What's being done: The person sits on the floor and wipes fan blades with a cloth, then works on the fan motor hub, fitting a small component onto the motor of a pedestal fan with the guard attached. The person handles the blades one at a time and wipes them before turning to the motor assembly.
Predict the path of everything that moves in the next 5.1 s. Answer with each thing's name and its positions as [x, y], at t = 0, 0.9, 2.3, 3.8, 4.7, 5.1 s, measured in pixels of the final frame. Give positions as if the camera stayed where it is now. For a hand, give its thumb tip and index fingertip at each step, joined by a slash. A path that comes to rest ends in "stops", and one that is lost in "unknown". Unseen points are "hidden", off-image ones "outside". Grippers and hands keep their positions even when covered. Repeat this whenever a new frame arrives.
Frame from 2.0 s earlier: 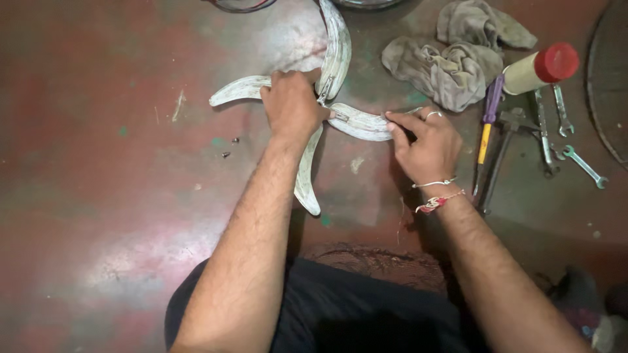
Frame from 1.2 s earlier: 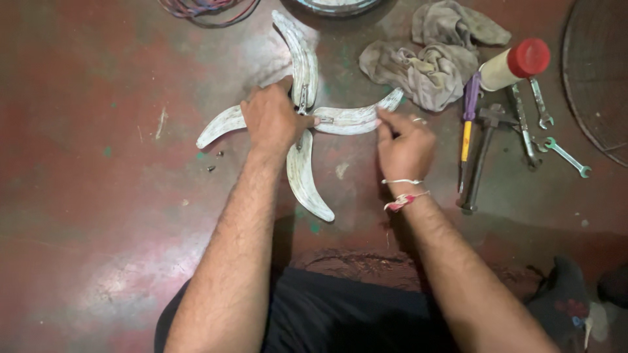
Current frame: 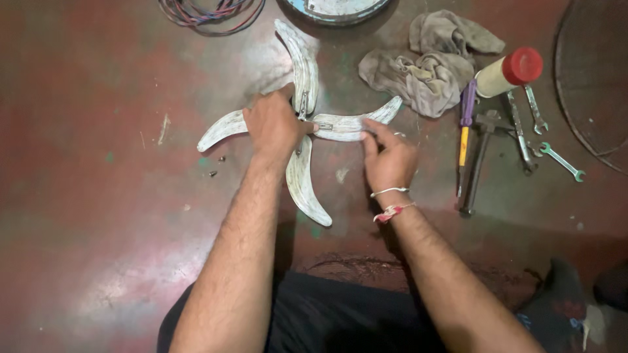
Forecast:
left hand: [315, 131]/[296, 94] [311, 130]/[294, 87] [311, 130]/[291, 87] [349, 139]/[372, 127] [352, 134]/[371, 128] [354, 133]/[372, 128]
right hand: [365, 133]/[370, 119] [380, 128]/[382, 113] [393, 132]/[396, 116] [404, 121]/[403, 115] [389, 129]/[391, 129] [391, 127]/[393, 126]

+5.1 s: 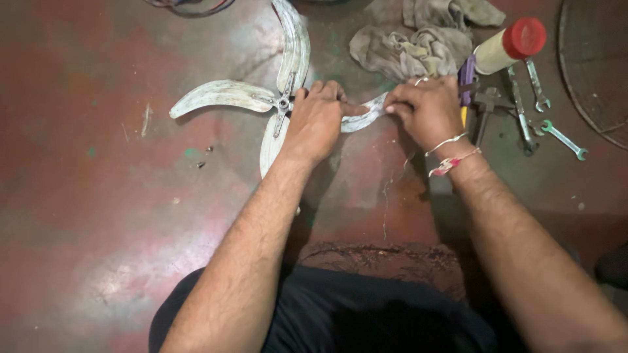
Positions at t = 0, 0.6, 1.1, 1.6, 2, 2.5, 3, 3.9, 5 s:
thin metal scraper blade: hidden [465, 94] [453, 101] [441, 108] [433, 117] [423, 129] [438, 137] [395, 96] [389, 99]
left hand: [348, 117]/[367, 111] [338, 123]/[363, 101] [342, 111]/[357, 103] [344, 112]/[356, 104] [345, 110]/[358, 101] [343, 113]/[357, 103] [335, 115]/[360, 101] [342, 119]/[365, 108] [341, 119]/[365, 110]
right hand: [386, 109]/[388, 108] [384, 109]/[389, 106] [378, 114]/[381, 110] [370, 123]/[371, 119] [370, 120]/[373, 116] [358, 129]/[361, 126] [366, 122]/[375, 116] [400, 91]/[400, 90] [393, 94]/[394, 95]

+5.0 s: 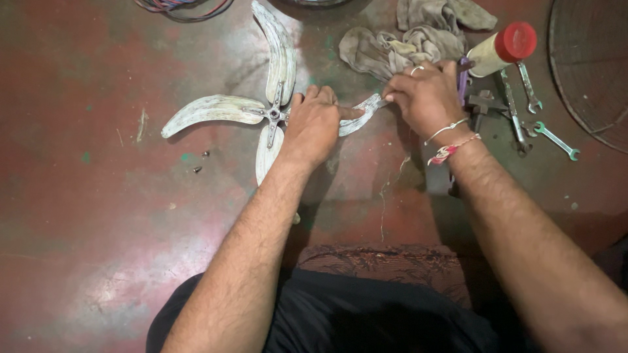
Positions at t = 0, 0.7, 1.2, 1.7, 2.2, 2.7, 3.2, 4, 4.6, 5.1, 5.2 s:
thin metal scraper blade: [385, 102] hidden hidden [459, 81] [461, 84] [463, 87] hidden hidden hidden hidden hidden
left hand: [337, 123]/[360, 113] [336, 122]/[359, 115] [337, 125]/[359, 113] [338, 112]/[352, 106] [332, 112]/[349, 109] [335, 114]/[349, 109] [335, 114]/[349, 111] [328, 119]/[349, 110] [332, 120]/[345, 106] [331, 135]/[345, 107] [330, 135]/[344, 107]
right hand: [388, 97]/[389, 98] [382, 101]/[384, 101] [384, 104]/[384, 105] [383, 95]/[388, 89] [379, 95]/[385, 87] [379, 98]/[384, 92] [377, 101]/[381, 96] [373, 121]/[373, 108] [375, 119]/[372, 101] [381, 126]/[378, 104] [380, 127]/[376, 106]

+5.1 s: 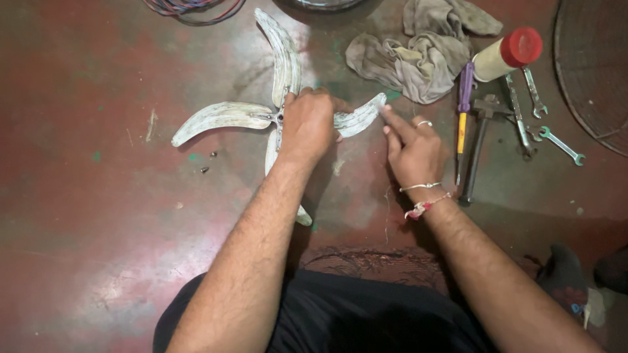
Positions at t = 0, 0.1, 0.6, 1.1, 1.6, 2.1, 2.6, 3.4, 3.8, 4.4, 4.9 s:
right hand: [385, 129]/[383, 107] [385, 130]/[381, 109] [386, 126]/[389, 108] [384, 113]/[387, 104] [385, 106]/[386, 95] [388, 107]/[389, 95] [384, 108]/[385, 97] [385, 105]/[386, 97] [386, 104]/[387, 94] [386, 101]/[389, 92] [377, 111]/[377, 101]

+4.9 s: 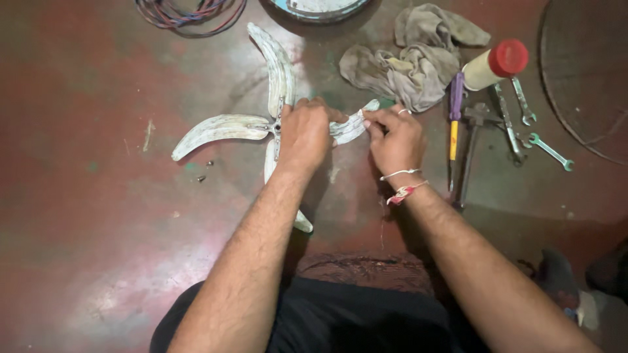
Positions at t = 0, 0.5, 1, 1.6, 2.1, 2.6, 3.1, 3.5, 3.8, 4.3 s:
right hand: [371, 120]/[371, 110] [378, 114]/[380, 104] [375, 113]/[376, 105] [373, 124]/[370, 116] [376, 127]/[373, 121] [379, 124]/[379, 114] [378, 129]/[378, 119] [366, 136]/[362, 128] [364, 137]/[361, 128] [365, 144]/[358, 135]

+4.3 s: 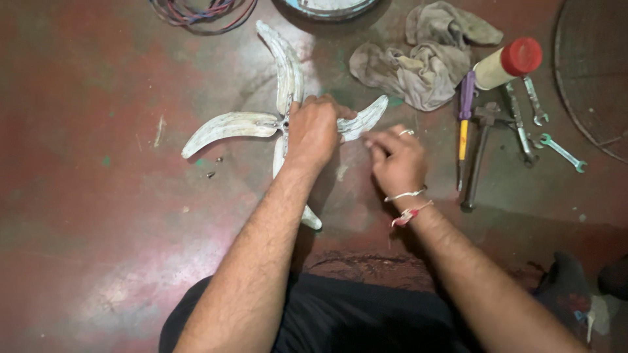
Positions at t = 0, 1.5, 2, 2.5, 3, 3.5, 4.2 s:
thin metal scraper blade: hidden hidden hidden [419, 185] [410, 176] [420, 171] hidden
left hand: [340, 137]/[353, 115] [331, 120]/[353, 115] [332, 125]/[352, 109] [336, 126]/[351, 110] [336, 119]/[351, 109] [331, 122]/[351, 108] [305, 103]/[309, 75]
right hand: [373, 143]/[366, 133] [367, 141]/[361, 132] [373, 142]/[367, 129] [365, 143]/[359, 133] [355, 145]/[349, 139] [364, 139]/[362, 134] [394, 105]/[401, 77]

